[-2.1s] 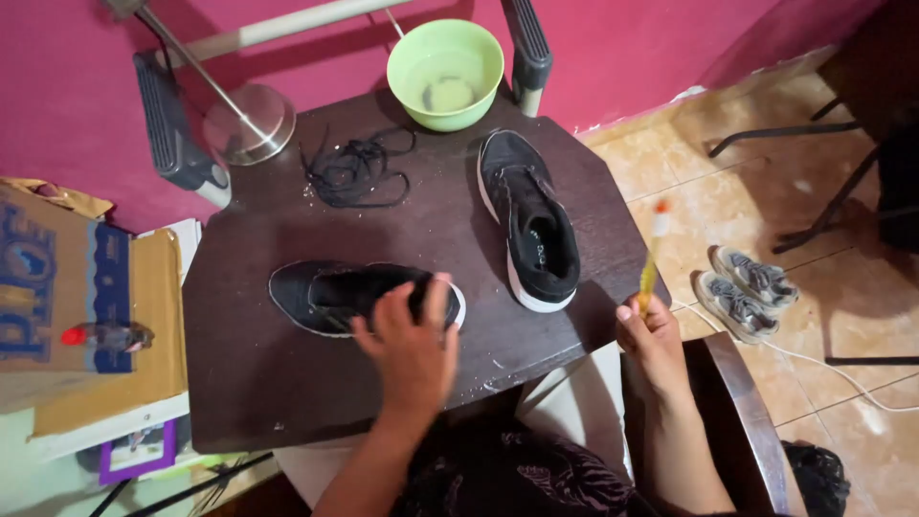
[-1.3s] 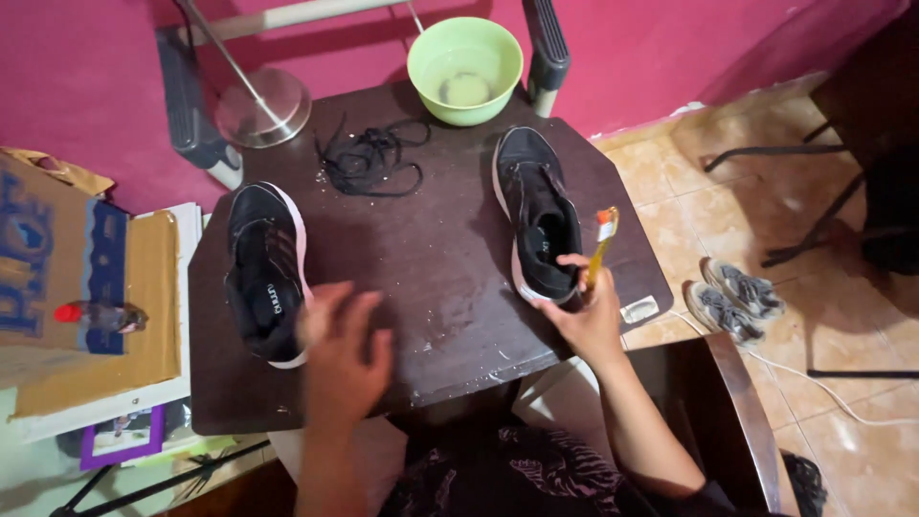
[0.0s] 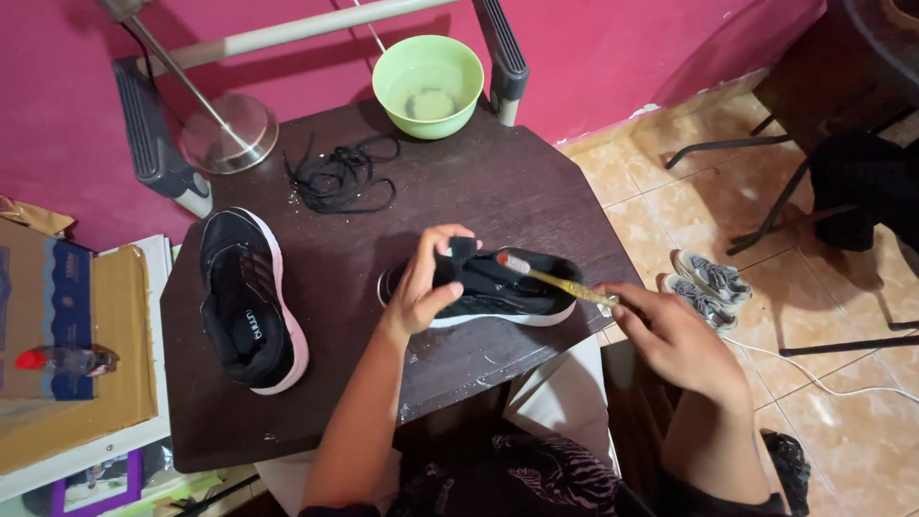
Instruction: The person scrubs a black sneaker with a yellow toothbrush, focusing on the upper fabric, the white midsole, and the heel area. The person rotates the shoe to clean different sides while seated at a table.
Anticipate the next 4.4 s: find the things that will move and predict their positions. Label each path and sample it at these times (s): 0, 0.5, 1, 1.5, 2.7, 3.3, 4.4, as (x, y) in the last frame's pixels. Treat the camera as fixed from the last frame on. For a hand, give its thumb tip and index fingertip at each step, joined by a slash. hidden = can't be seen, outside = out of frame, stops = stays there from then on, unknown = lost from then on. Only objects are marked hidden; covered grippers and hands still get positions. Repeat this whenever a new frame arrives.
black sneaker with white sole: (485, 289) (473, 304) (460, 319) (452, 314) (450, 303) (448, 298) (454, 294)
yellow toothbrush: (557, 281) (539, 281) (464, 257) (445, 278) (446, 265) (444, 263) (467, 323)
left hand: (464, 290)/(447, 261) (484, 372)/(443, 353) (533, 410)/(508, 403) (526, 401)/(502, 396) (502, 395)/(491, 392) (500, 384)/(488, 386) (492, 377)/(497, 381)
right hand: (619, 309)/(597, 299) (597, 305)/(568, 286) (499, 266)/(492, 268) (497, 323)/(454, 281) (496, 313)/(468, 276) (490, 313)/(465, 275) (509, 381)/(479, 333)

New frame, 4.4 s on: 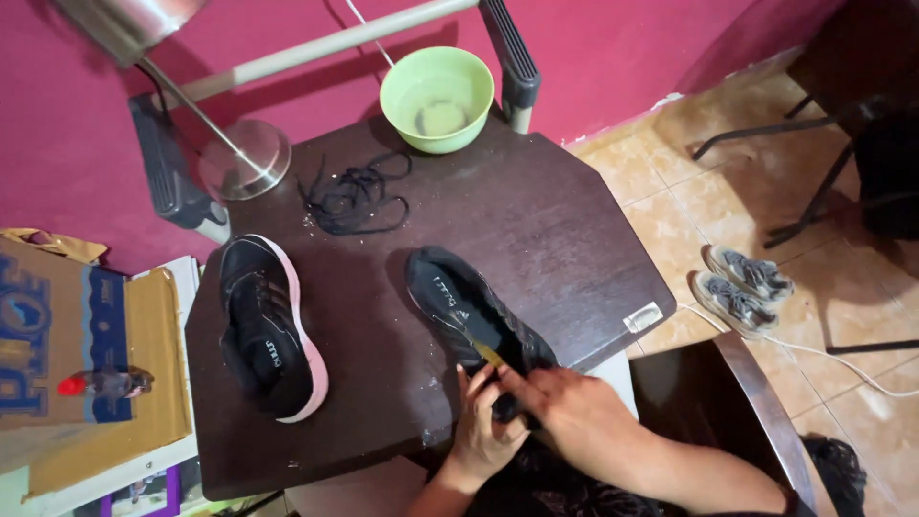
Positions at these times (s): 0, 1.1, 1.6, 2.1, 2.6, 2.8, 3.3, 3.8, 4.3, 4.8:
black sneaker with white sole: (477, 325) (481, 327) (459, 328) (426, 317) (439, 311) (441, 317) (446, 327) (441, 328) (436, 319) (434, 326)
yellow toothbrush: (491, 356) (521, 333) (502, 343) (452, 263) (467, 289) (488, 295) (465, 335) (474, 301) (446, 317) (450, 328)
left hand: (520, 410)/(525, 415) (516, 406)/(528, 415) (454, 424)/(463, 427) (428, 399)/(364, 364) (416, 378)/(364, 348) (412, 379)/(369, 349) (417, 384)/(373, 374) (420, 384)/(365, 338) (416, 385)/(331, 330) (411, 387)/(329, 325)
right hand: (538, 417)/(504, 368) (587, 388)/(548, 347) (553, 364)/(530, 358) (488, 240)/(464, 246) (518, 289)/(496, 291) (540, 299)/(519, 299) (520, 333)/(495, 335) (518, 314)/(481, 304) (497, 314)/(472, 316) (476, 312)/(467, 320)

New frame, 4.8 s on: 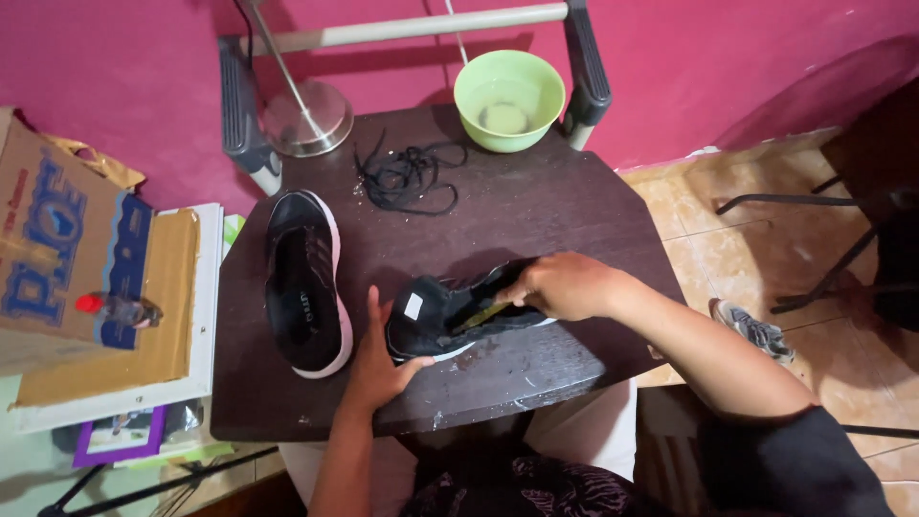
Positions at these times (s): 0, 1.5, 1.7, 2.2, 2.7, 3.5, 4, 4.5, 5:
black sneaker with white sole: (468, 309) (481, 322) (479, 324) (481, 322) (482, 318) (479, 325) (477, 321) (487, 323) (488, 321)
yellow toothbrush: (488, 312) (476, 314) (489, 329) (504, 309) (489, 311) (481, 310) (478, 327) (501, 306) (514, 331)
left hand: (435, 362)/(369, 286) (443, 369)/(395, 287) (441, 369)/(393, 288) (439, 368)/(393, 288) (440, 368)/(396, 290) (438, 368)/(407, 291) (441, 369)/(414, 295) stops
right hand: (518, 301)/(506, 308) (502, 312)/(485, 317) (523, 320)/(504, 327) (553, 327)/(544, 316) (529, 328)/(526, 332) (513, 303)/(492, 299) (502, 330)/(497, 334) (548, 320)/(548, 316) (558, 337)/(541, 347)

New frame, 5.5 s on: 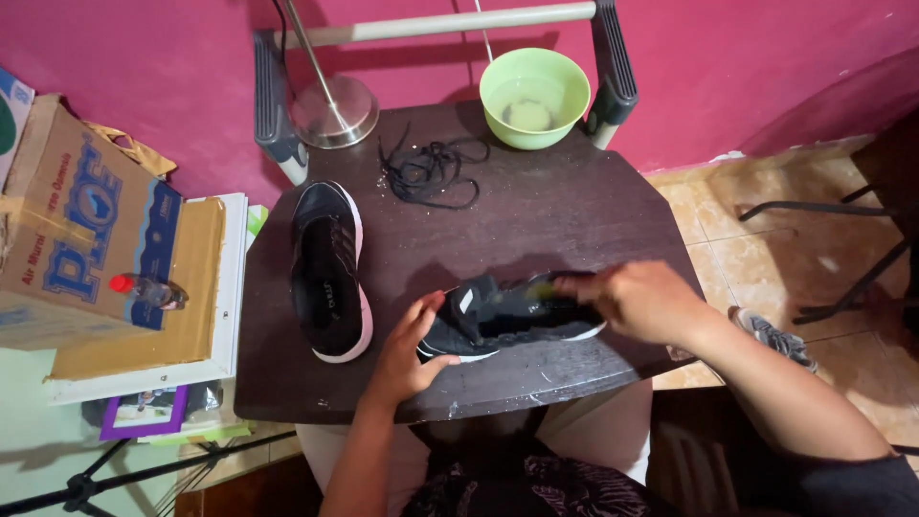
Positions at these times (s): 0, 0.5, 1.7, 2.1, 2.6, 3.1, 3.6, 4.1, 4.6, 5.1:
black sneaker with white sole: (510, 314) (515, 319) (514, 313) (526, 312) (542, 321) (537, 325) (528, 334) (530, 327) (527, 319) (531, 342)
yellow toothbrush: (557, 289) (560, 330) (561, 294) (604, 320) (618, 249) (612, 267) (603, 269) (602, 262) (597, 264) (612, 228)
left hand: (462, 360)/(441, 297) (461, 363)/(446, 303) (462, 353)/(457, 315) (465, 330)/(457, 267) (496, 322)/(511, 283) (501, 326)/(506, 279) (484, 336)/(490, 312) (484, 328)/(512, 309) (522, 304)/(504, 298) (490, 438)/(466, 332)
right hand: (597, 307)/(563, 301) (616, 335)/(579, 331) (606, 317)/(583, 311) (687, 329)/(656, 317) (630, 309)/(623, 294) (623, 323)/(609, 310) (616, 324)/(601, 309) (615, 316)/(602, 300) (616, 307)/(600, 295) (630, 286)/(609, 283)

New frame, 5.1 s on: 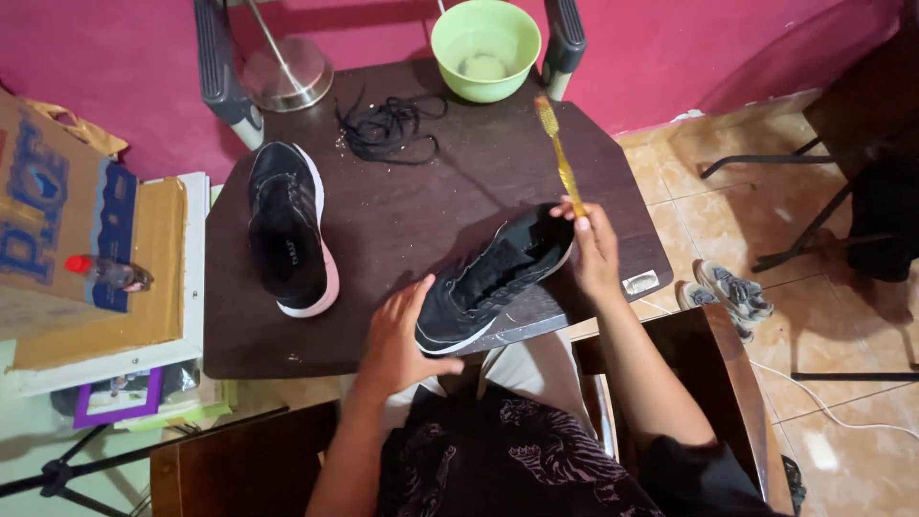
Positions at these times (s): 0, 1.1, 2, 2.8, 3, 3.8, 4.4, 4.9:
black sneaker with white sole: (492, 279) (479, 254) (476, 251) (483, 255) (482, 254) (474, 251) (461, 246) (452, 238)
yellow toothbrush: (563, 162) (482, 327) (476, 307) (485, 306) (483, 311) (468, 323) (471, 339) (502, 327)
left hand: (460, 374)/(430, 274) (458, 330)/(401, 282) (455, 329)/(386, 291) (442, 323)/(430, 305) (439, 322)/(428, 308) (444, 326)/(406, 308) (452, 323)/(390, 298) (441, 320)/(387, 290)
right hand: (582, 216)/(564, 217) (525, 364)/(535, 390) (517, 342)/(511, 318) (537, 340)/(513, 318) (533, 340)/(512, 319) (520, 352)/(517, 375) (524, 352)/(511, 362) (550, 340)/(537, 336)

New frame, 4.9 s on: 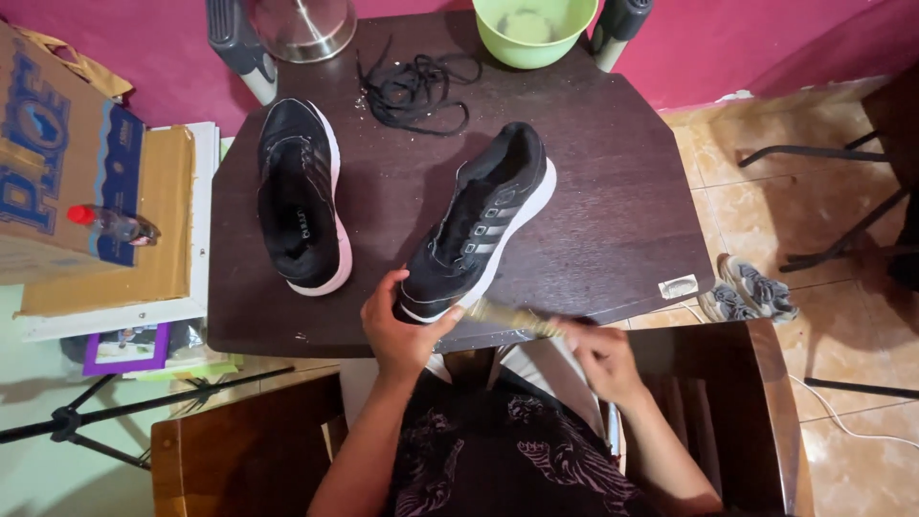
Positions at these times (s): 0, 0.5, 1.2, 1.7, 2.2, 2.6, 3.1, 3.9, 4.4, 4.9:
yellow toothbrush: (523, 320) (532, 280) (522, 287) (502, 317) (508, 298) (511, 294) (518, 294) (512, 296) (497, 306) (494, 309)
left hand: (460, 313)/(404, 276) (447, 309)/(399, 276) (451, 322)/(402, 269) (454, 326)/(404, 269) (454, 327)/(406, 270) (455, 322)/(404, 269) (455, 324)/(405, 271) (459, 329)/(408, 273) stops
right hand: (573, 340)/(559, 333) (583, 308)/(569, 293) (567, 309)/(552, 300) (558, 332)/(543, 322) (564, 312)/(548, 302) (568, 307)/(554, 298) (569, 313)/(553, 302) (573, 316)/(556, 304) (553, 325)/(535, 314) (548, 328)/(536, 327)

